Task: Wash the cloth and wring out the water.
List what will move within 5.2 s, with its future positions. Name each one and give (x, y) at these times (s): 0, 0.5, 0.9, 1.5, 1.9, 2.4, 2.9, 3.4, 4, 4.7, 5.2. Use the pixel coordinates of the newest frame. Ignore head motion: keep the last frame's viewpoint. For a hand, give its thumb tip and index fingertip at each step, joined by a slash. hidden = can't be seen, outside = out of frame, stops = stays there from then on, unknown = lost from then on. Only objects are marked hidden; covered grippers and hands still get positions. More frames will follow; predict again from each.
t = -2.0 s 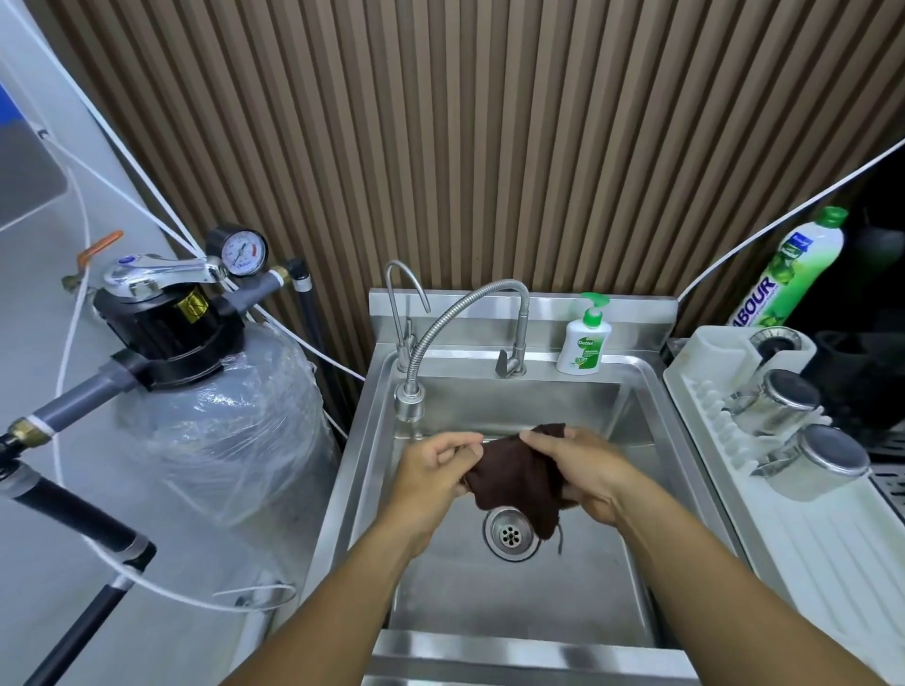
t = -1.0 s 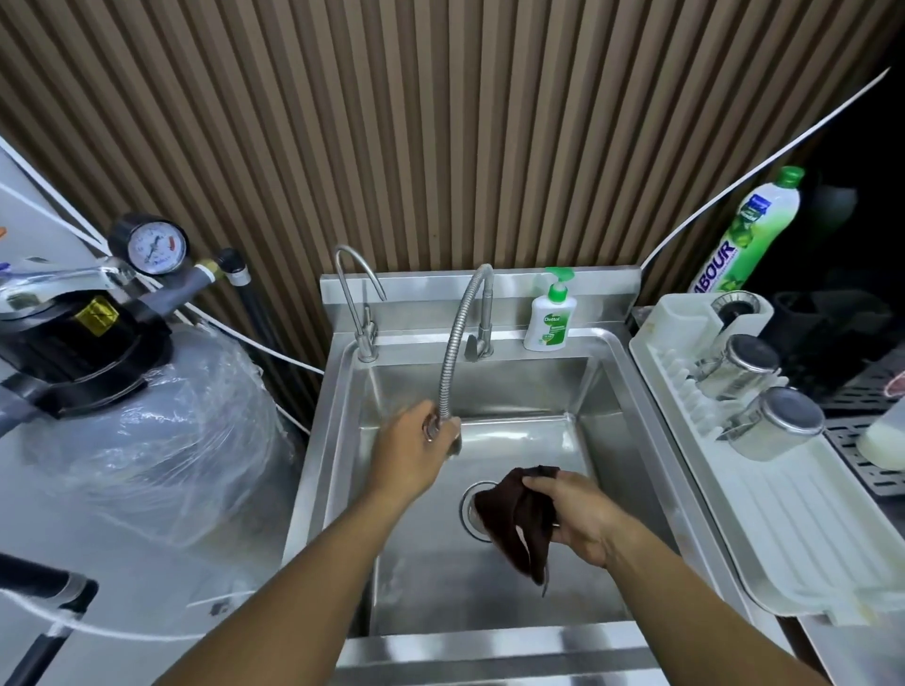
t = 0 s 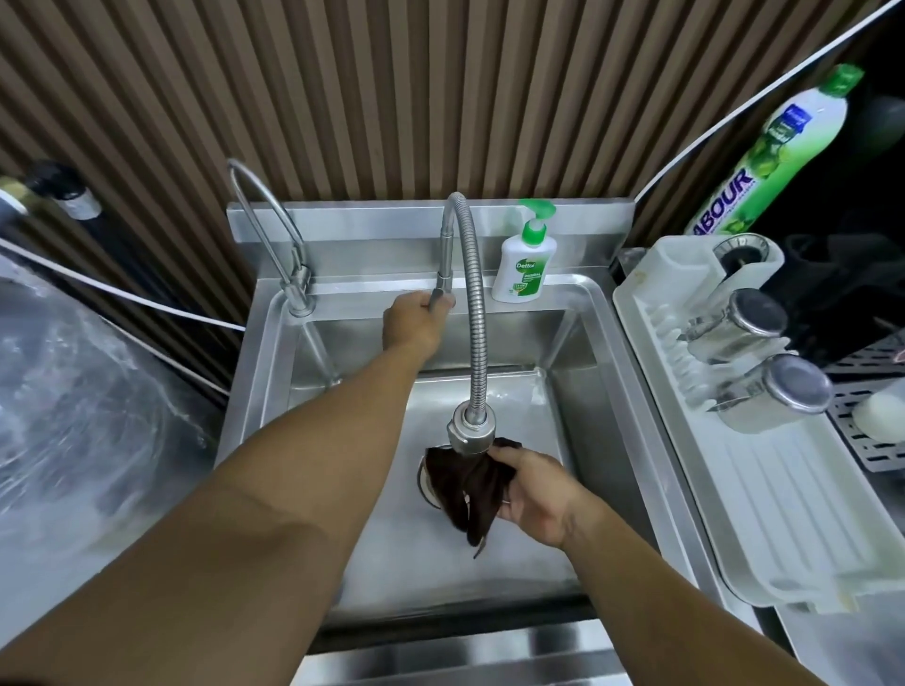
dark brown cloth: (468, 488) (465, 492) (452, 493) (453, 502) (461, 486) (461, 483) (462, 484) (460, 486) (457, 487) (465, 503) (461, 485)
steel faucet lever handle: (436, 301) (419, 309) stops
left hand: (452, 293)/(447, 318) (425, 360)/(442, 360) (433, 475)/(432, 481) (428, 442)/(439, 460) (424, 446)/(439, 452) (442, 444)/(455, 438) (462, 430)/(467, 448) (446, 436)/(465, 455) (457, 441)/(463, 464) (469, 447)/(466, 459) (449, 442)/(463, 447)
right hand: (486, 454)/(468, 452) (482, 454)/(462, 453) (468, 455)/(451, 461) (449, 472)/(466, 451) (466, 458)/(473, 457) (469, 445)/(464, 440) (453, 439)/(456, 458) (446, 436)/(456, 442) (466, 440)/(449, 454) (452, 455)/(457, 462) (467, 440)/(448, 451)

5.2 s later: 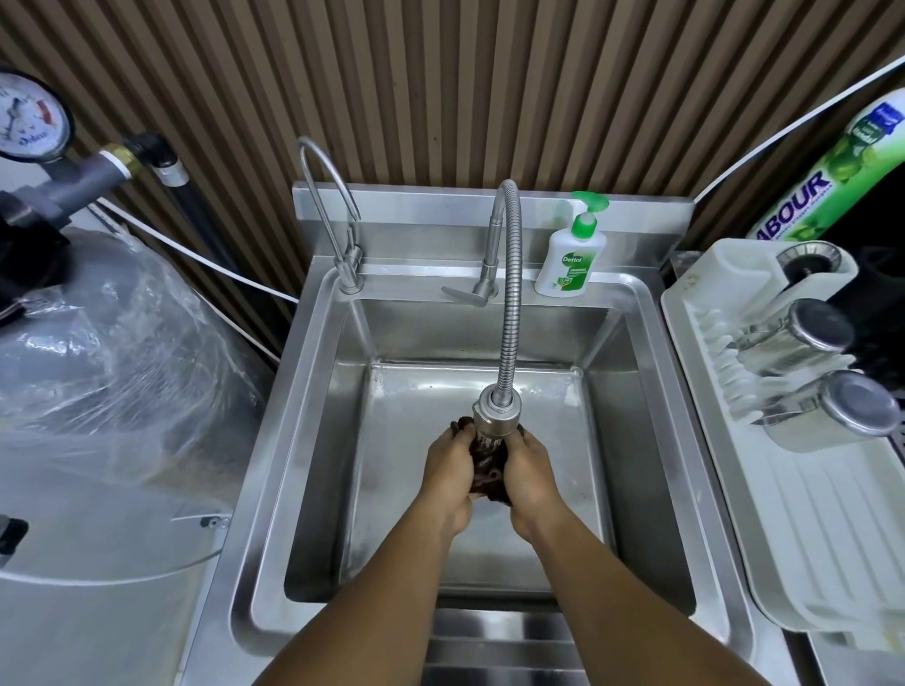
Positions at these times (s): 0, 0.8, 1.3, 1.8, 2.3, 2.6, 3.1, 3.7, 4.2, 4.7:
dark brown cloth: (488, 468) (485, 488) (486, 490) (484, 472) (490, 482) (494, 494) (493, 494) (485, 466) (486, 467) (486, 477)
left hand: (480, 425)/(493, 431) (497, 425)/(497, 437) (498, 427)/(500, 442) (433, 422)/(482, 432) (497, 420)/(505, 451) (494, 429)/(503, 445) (492, 431)/(493, 451) (462, 428)/(491, 444) (473, 411)/(472, 441) (478, 423)/(484, 442)
right hand: (498, 425)/(479, 434) (480, 435)/(481, 441) (476, 437)/(484, 444) (516, 425)/(474, 431) (497, 431)/(484, 451) (483, 433)/(485, 439) (483, 441)/(487, 449) (495, 436)/(473, 435) (486, 434)/(482, 450) (485, 430)/(484, 448)

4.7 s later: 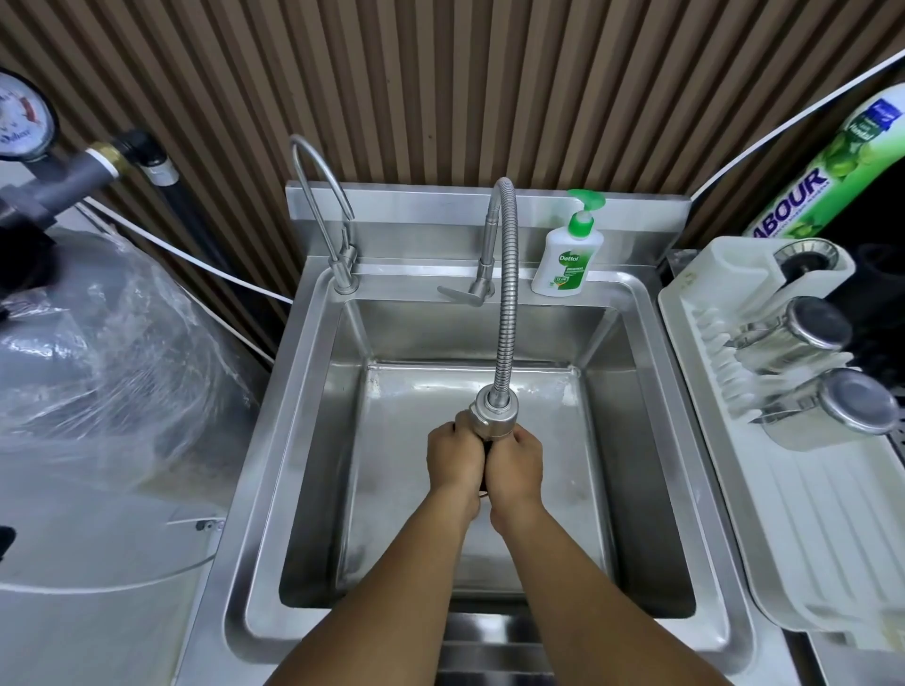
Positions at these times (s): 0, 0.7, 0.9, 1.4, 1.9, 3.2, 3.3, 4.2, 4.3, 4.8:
dark brown cloth: (484, 478) (483, 489) (479, 466) (477, 457) (488, 463) (457, 513) (455, 516) (455, 497) (458, 496) (472, 499)
left hand: (475, 424)/(481, 444) (491, 436)/(490, 454) (455, 419)/(484, 442) (450, 330)/(459, 326) (472, 293)/(474, 287) (437, 503)/(452, 477) (431, 515)/(441, 494) (434, 508)/(432, 502) (444, 508)/(439, 502) (441, 494)/(444, 488)
right hand: (482, 430)/(481, 450) (483, 447)/(483, 456) (473, 434)/(466, 444) (485, 437)/(468, 427) (499, 454)/(485, 427) (456, 502)/(440, 506) (474, 496)/(452, 504) (463, 509)/(462, 497) (470, 497)/(468, 485) (449, 504)/(460, 491)

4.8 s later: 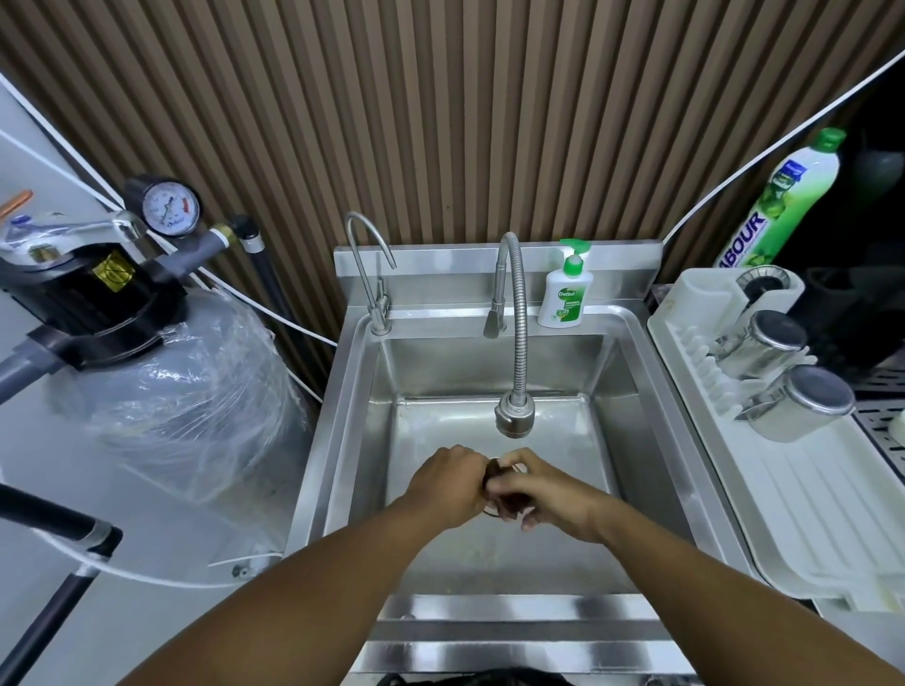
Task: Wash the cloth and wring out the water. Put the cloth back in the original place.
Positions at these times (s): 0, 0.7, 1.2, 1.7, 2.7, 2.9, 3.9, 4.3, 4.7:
dark brown cloth: (502, 489) (491, 510) (488, 499) (491, 492) (480, 505) (483, 505) (439, 455) (434, 413) (437, 348)
left hand: (475, 488)/(477, 485) (476, 520)/(472, 504) (474, 507)/(479, 507) (463, 496)/(479, 457) (466, 511)/(471, 511) (467, 519)/(478, 517) (458, 460)/(455, 425) (423, 366)/(417, 393) (411, 296)/(421, 320)
right hand: (485, 484)/(491, 484) (488, 544)/(493, 525) (507, 522)/(502, 504) (481, 515)/(486, 505) (512, 541)/(499, 511) (516, 532)/(503, 506) (440, 444)/(451, 435) (466, 376)/(446, 346) (479, 322)/(471, 278)

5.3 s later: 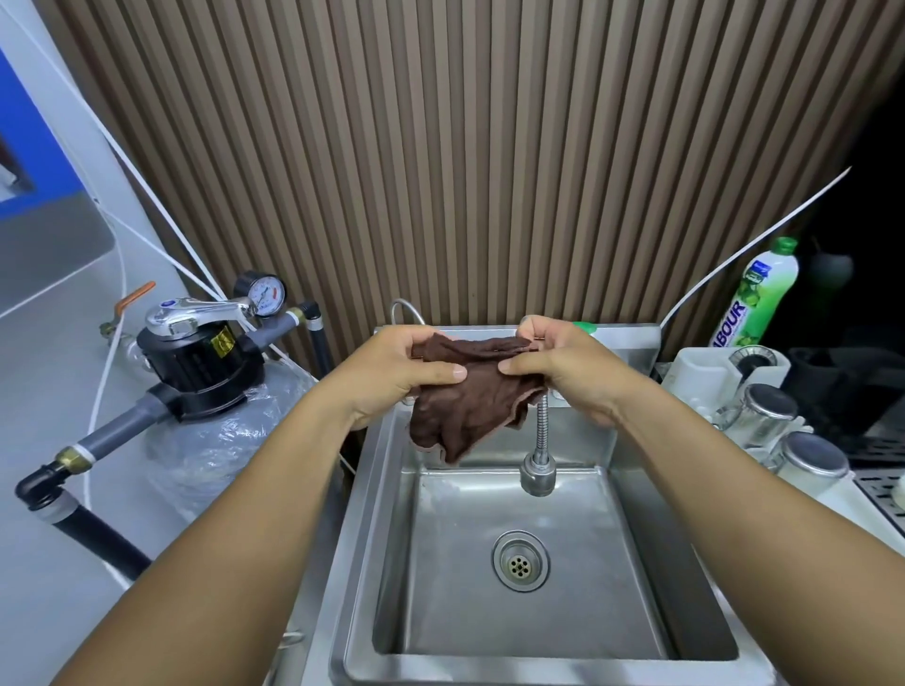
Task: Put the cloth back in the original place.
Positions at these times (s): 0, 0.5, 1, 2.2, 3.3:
dark brown cloth: (474, 390) (476, 384) (483, 377) (602, 399) (856, 563)
left hand: (463, 376)/(469, 351) (468, 387)/(462, 381) (452, 368)/(452, 371) (578, 407)/(581, 341) (847, 585)/(798, 504)
right hand: (497, 372)/(521, 351) (494, 331)/(503, 336) (520, 328)/(505, 320) (648, 407)/(636, 367) (904, 574)/(857, 530)

